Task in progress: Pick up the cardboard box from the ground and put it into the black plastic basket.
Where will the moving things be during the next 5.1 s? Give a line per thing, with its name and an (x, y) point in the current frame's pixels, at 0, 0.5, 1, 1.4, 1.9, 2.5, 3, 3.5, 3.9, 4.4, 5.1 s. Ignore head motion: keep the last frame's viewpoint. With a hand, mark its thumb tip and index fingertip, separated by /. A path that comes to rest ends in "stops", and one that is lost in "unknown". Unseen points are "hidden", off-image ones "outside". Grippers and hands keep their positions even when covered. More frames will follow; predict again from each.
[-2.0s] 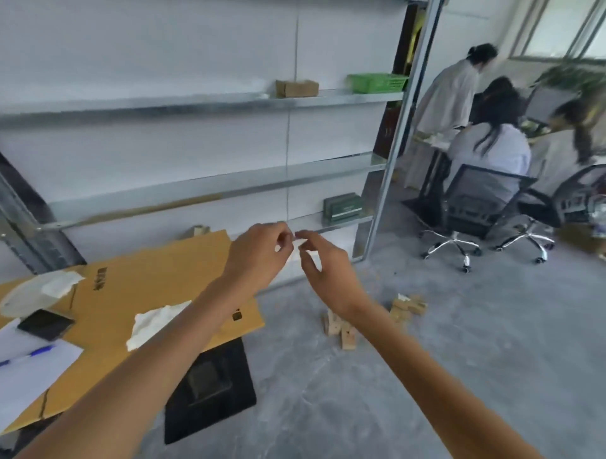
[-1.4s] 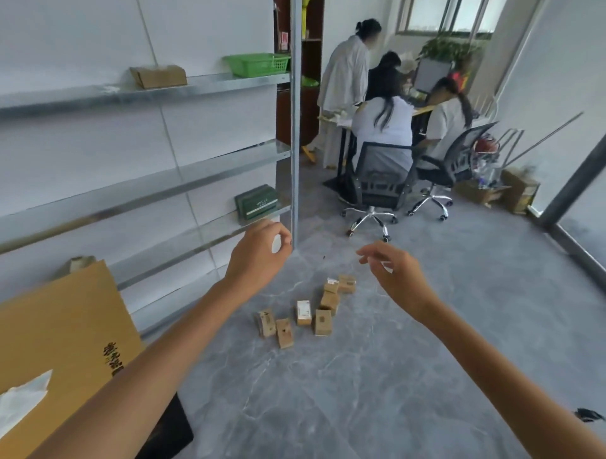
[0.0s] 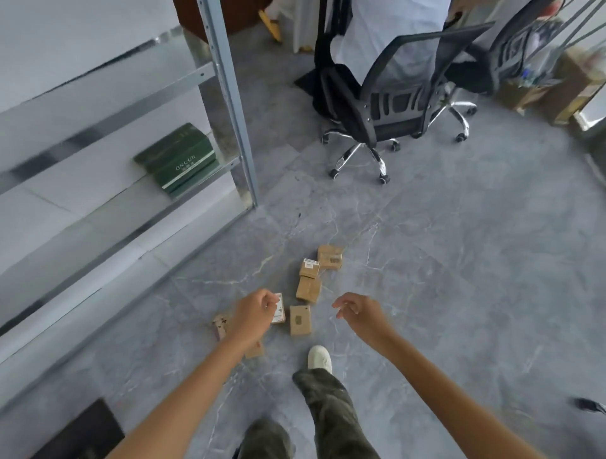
cardboard box with barcode and handwritten label: (300, 320) (300, 320) (301, 314) (303, 245) (262, 118) outside outside hidden hidden hidden hidden
left hand: (272, 302)/(278, 303) (287, 322)/(284, 319) (304, 326)/(298, 318) (313, 241)/(299, 250) (274, 129)/(230, 121) outside unknown
right hand: (348, 309)/(333, 309) (324, 316)/(317, 316) (310, 313)/(308, 307) (316, 263)/(313, 244) (296, 144)/(288, 99) outside unknown

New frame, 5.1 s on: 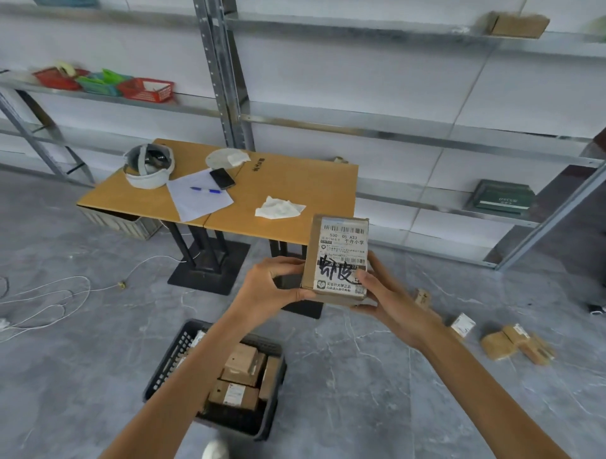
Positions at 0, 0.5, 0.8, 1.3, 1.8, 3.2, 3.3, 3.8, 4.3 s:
cardboard box with barcode and handwritten label: (336, 258) (188, 260) (185, 270) (202, 328) (220, 402) (220, 404) (220, 405) (208, 377) hidden
left hand: (316, 293)/(317, 269) (179, 260)/(190, 244) (178, 271)/(177, 266) (197, 319)/(201, 337) (212, 404)/(205, 406) (206, 406)/(213, 394) (203, 412)/(212, 397) (211, 359)/(207, 364) (222, 218)/(231, 221)
right hand: (355, 273)/(356, 243) (211, 275)/(227, 253) (214, 273)/(226, 268) (205, 351)/(220, 322) (228, 403)/(233, 395) (243, 391)/(233, 394) (244, 393)/(234, 396) (242, 368)/(243, 367) (245, 224)/(235, 222)

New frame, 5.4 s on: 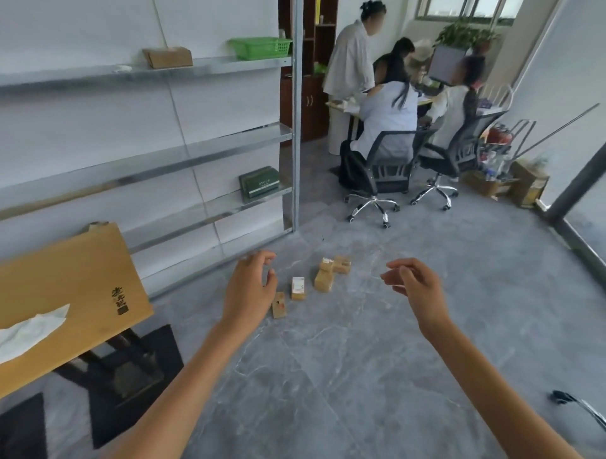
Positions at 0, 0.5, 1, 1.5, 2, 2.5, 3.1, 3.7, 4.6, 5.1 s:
cardboard box with blue-marked white shipping label: (327, 266) (327, 266) (327, 266) (327, 266) (327, 266) (328, 252) (315, 150) (319, 113) (315, 121) (283, 181)
left hand: (273, 270)/(275, 255) (313, 218)/(315, 209) (333, 180)/(333, 175) (335, 181)/(335, 181) (322, 249)/(319, 246) (324, 242)/(322, 249) (316, 142)/(307, 148) (323, 106)/(312, 111) (320, 116)/(314, 113) (299, 183)/(284, 174)
right hand: (403, 273)/(388, 268) (401, 228)/(391, 225) (388, 192)/(381, 190) (374, 190)/(368, 188) (341, 251)/(339, 250) (334, 243)/(333, 246) (325, 143)/(325, 143) (335, 109)/(329, 109) (335, 116)/(323, 105) (306, 171)/(282, 168)

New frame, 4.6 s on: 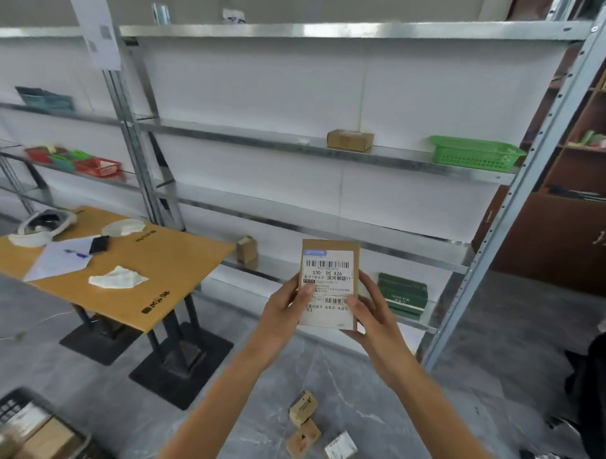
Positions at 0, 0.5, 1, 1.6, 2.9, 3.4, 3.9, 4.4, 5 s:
cardboard box with blue-marked white shipping label: (329, 284) (87, 344) (13, 318) outside outside outside outside outside outside
left hand: (315, 283)/(322, 273) (66, 362)/(82, 330) outside/(2, 328) outside outside outside outside outside outside
right hand: (347, 300)/(354, 269) (115, 353)/(139, 316) (34, 323)/(56, 302) outside/(8, 289) outside outside outside outside outside

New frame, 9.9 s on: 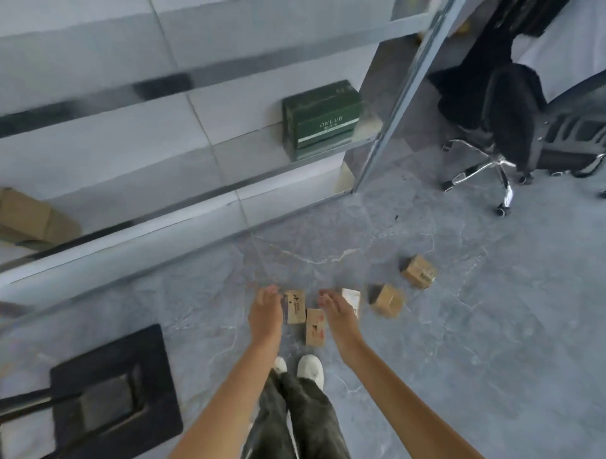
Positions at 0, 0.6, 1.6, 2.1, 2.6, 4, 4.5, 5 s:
cardboard box with black logo and purple stripe: (295, 307) (294, 307) outside hidden hidden hidden hidden hidden
left hand: (273, 292)/(280, 292) (288, 313)/(288, 305) unknown
right hand: (325, 298)/(315, 297) (302, 317)/(298, 310) unknown

